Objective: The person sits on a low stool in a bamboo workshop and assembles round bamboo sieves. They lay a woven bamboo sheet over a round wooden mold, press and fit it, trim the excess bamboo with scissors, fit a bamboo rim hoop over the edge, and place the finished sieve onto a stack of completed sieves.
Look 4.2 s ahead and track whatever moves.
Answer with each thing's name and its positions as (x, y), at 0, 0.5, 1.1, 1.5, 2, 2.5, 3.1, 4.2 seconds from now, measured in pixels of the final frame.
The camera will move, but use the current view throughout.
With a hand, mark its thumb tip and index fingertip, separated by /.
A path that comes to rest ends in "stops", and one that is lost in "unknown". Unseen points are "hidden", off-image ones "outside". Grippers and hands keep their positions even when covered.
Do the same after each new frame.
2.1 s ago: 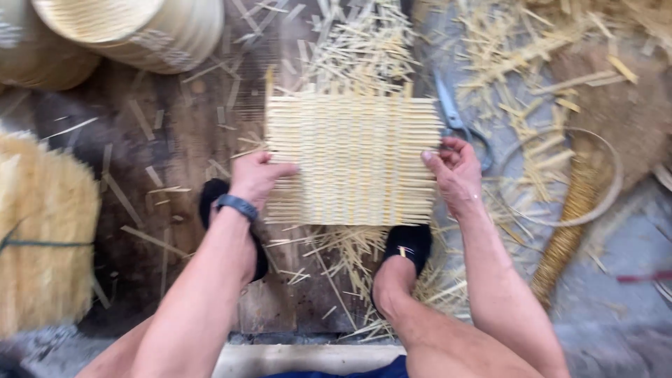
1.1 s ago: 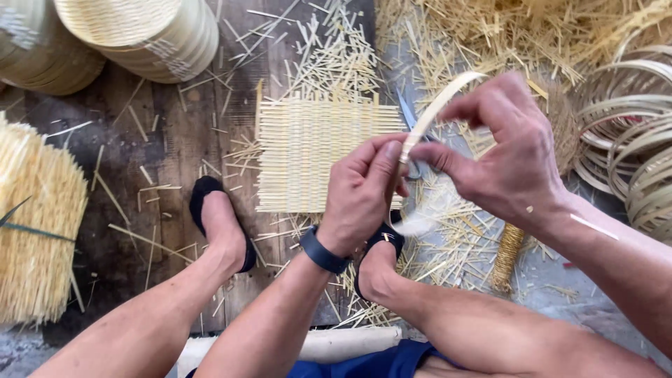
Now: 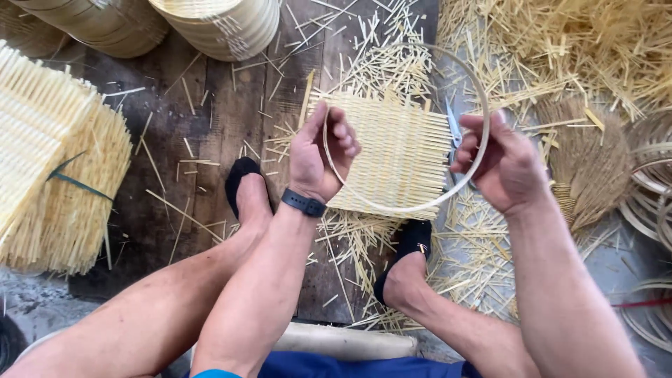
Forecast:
woven bamboo sheet: (383, 155) (383, 155) (383, 155) (383, 155) (383, 155) (383, 128) (388, 118) (390, 151)
bamboo rim hoop: (406, 128) (387, 129) (364, 157) (363, 154) (367, 162) (376, 157) (375, 160) (371, 172)
left hand: (313, 96)/(336, 111) (321, 100)/(326, 120) (314, 147)/(312, 139) (315, 141)/(312, 140) (320, 149)/(316, 144) (354, 122)/(351, 109) (375, 105)/(375, 102) (374, 115)/(374, 109)
right hand: (500, 106)/(465, 122) (463, 124)/(448, 119) (413, 161)/(420, 144) (419, 154)/(425, 150) (415, 160)/(421, 157) (361, 189)/(381, 144) (338, 203)/(348, 160) (366, 213)/(362, 214)

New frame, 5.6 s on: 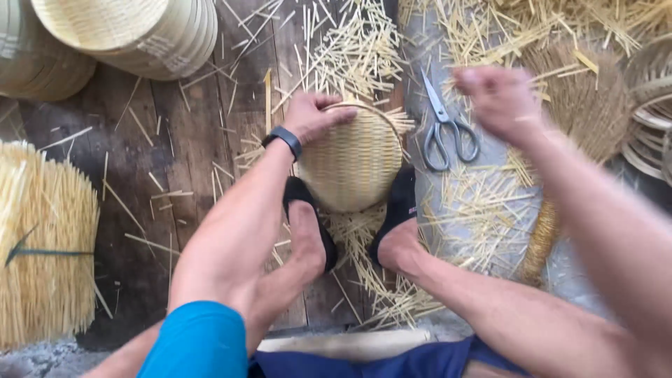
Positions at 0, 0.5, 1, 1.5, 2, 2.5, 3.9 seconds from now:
woven bamboo sheet: (350, 158) (349, 161) (362, 155) (348, 165) (357, 167) stops
bamboo rim hoop: (350, 155) (344, 159) (358, 153) (347, 163) (356, 166) stops
grey-handled scissors: (444, 124) (444, 124) (458, 145) (406, 182) (422, 155) (430, 150) (411, 143)
round wooden mold: hidden (344, 157) (358, 152) (349, 163) (357, 166) stops
left hand: (349, 112)/(342, 108) (364, 208)/(359, 189) (381, 180)/(372, 115) (361, 175)/(354, 128) (374, 179)/(367, 131) (359, 186)/(381, 144) (371, 186)/(353, 132)
right hand: (463, 87)/(457, 91) (453, 165)/(462, 150) (451, 178)/(455, 166) (392, 200)/(398, 208) (420, 174)/(450, 158) (442, 154)/(457, 157) (433, 152)/(446, 142)

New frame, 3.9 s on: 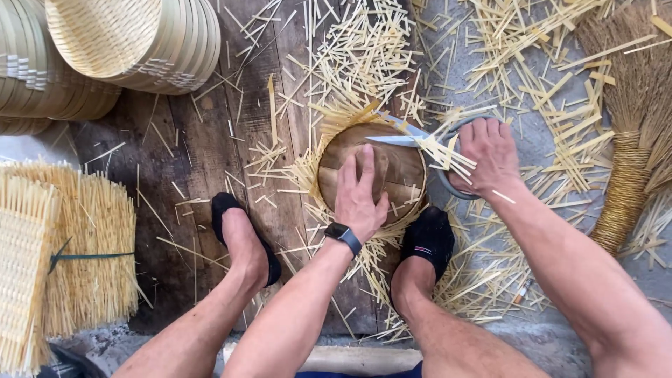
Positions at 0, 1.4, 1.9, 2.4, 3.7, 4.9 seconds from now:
woven bamboo sheet: (370, 173) (370, 176) (371, 177) (372, 181) (390, 181) (380, 156)
bamboo rim hoop: (371, 173) (370, 176) (371, 177) (372, 181) (390, 181) (385, 161)
grey-handled scissors: (433, 145) (447, 148) (438, 143) (428, 143) (494, 126) (494, 126)
round wooden mold: (371, 173) (370, 176) (371, 177) (372, 181) (390, 181) (392, 171)
left hand: (384, 196)/(359, 143) (401, 202)/(389, 171) (391, 209)/(391, 190) (390, 194)/(385, 144) (337, 162)/(334, 169) (363, 201)/(342, 173)
right hand: (459, 154)/(474, 143) (474, 159)/(482, 158) (456, 159)/(480, 147) (452, 165)/(474, 143) (496, 151)/(495, 146) (414, 187)/(435, 162)

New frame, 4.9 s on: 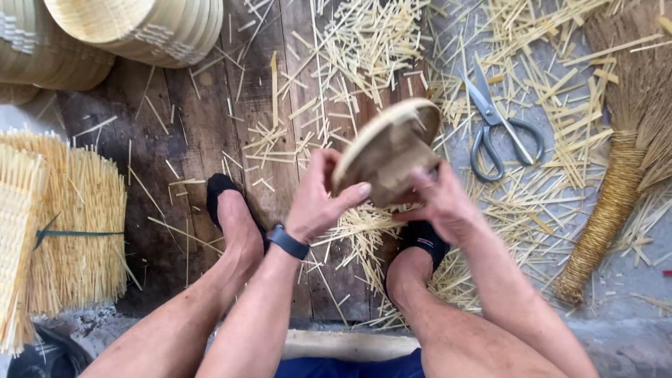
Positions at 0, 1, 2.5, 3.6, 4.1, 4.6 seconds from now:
woven bamboo sheet: (380, 142) (350, 150) (75, 4) (68, 15) (68, 15) hidden
bamboo rim hoop: (384, 147) (350, 150) (75, 4) (68, 15) (68, 15) hidden
round wooden mold: (391, 158) (480, 176) (373, 160) (351, 159) hidden hidden
woven bamboo sheet: hidden hidden outside outside (358, 168) (351, 155)
left hand: (361, 185)/(340, 157) (404, 168)/(371, 136) (139, 84)/(132, 52) (213, 206)/(229, 206) (312, 189)/(288, 162) (304, 162)/(300, 150)
right hand: (412, 173)/(431, 152) (519, 183)/(487, 157) (421, 164)/(411, 167) (428, 181)/(408, 192) (406, 176)/(409, 160) (573, 167)/(594, 159)

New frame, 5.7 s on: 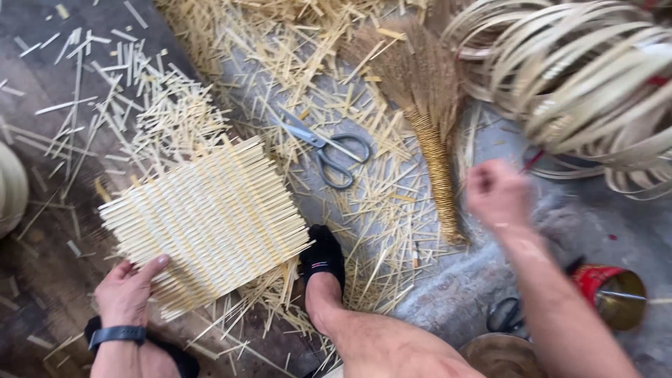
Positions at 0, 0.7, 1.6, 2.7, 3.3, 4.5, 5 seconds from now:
grey-handled scissors: (323, 147) (410, 231) (653, 233) (624, 141) (607, 150) (423, 241) (376, 202)
bamboo rim hoop: hidden hidden hidden hidden hidden (519, 22) (519, 59)
bundle of bamboo hoops: (593, 84) (593, 84) (593, 84) (593, 84) (597, 72) (508, 154) (508, 154)
left hand: (163, 258)/(148, 260) (166, 253)/(113, 252) (174, 254)/(122, 250) (172, 247)/(124, 240) (175, 245)/(128, 239) (170, 253)/(119, 247) (169, 262)/(107, 260)
right hand: (463, 176)/(475, 173) (401, 248)/(408, 242) (608, 223)/(606, 229) (606, 128)/(600, 134) (595, 135)/(581, 146) (408, 253)/(424, 263) (564, 85)/(572, 82)

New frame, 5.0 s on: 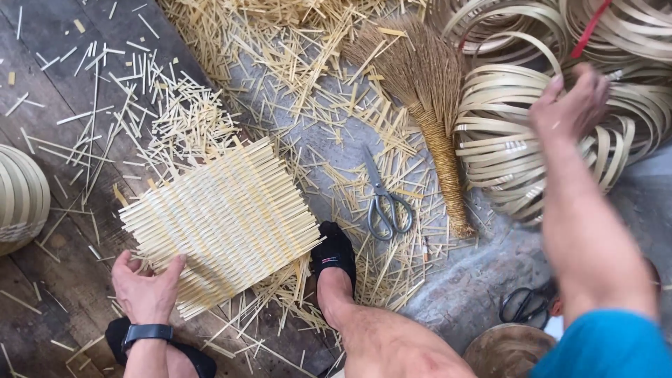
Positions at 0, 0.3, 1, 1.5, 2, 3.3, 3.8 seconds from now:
bamboo rim hoop: (514, 63) (510, 58) (286, 221) (316, 278) (241, 216) (237, 226) (238, 231)
left hand: (182, 258)/(122, 255) (165, 253)/(97, 255) (163, 249)/(197, 248) (120, 256)/(198, 283) (133, 263)/(157, 258) (178, 261)/(173, 258) (188, 267)/(178, 262)
right hand: (558, 86)/(565, 83) (547, 72)/(544, 69) (257, 174)/(252, 156) (214, 276)/(216, 273) (265, 173)/(264, 196) (271, 201)/(272, 194) (273, 201)/(276, 194)

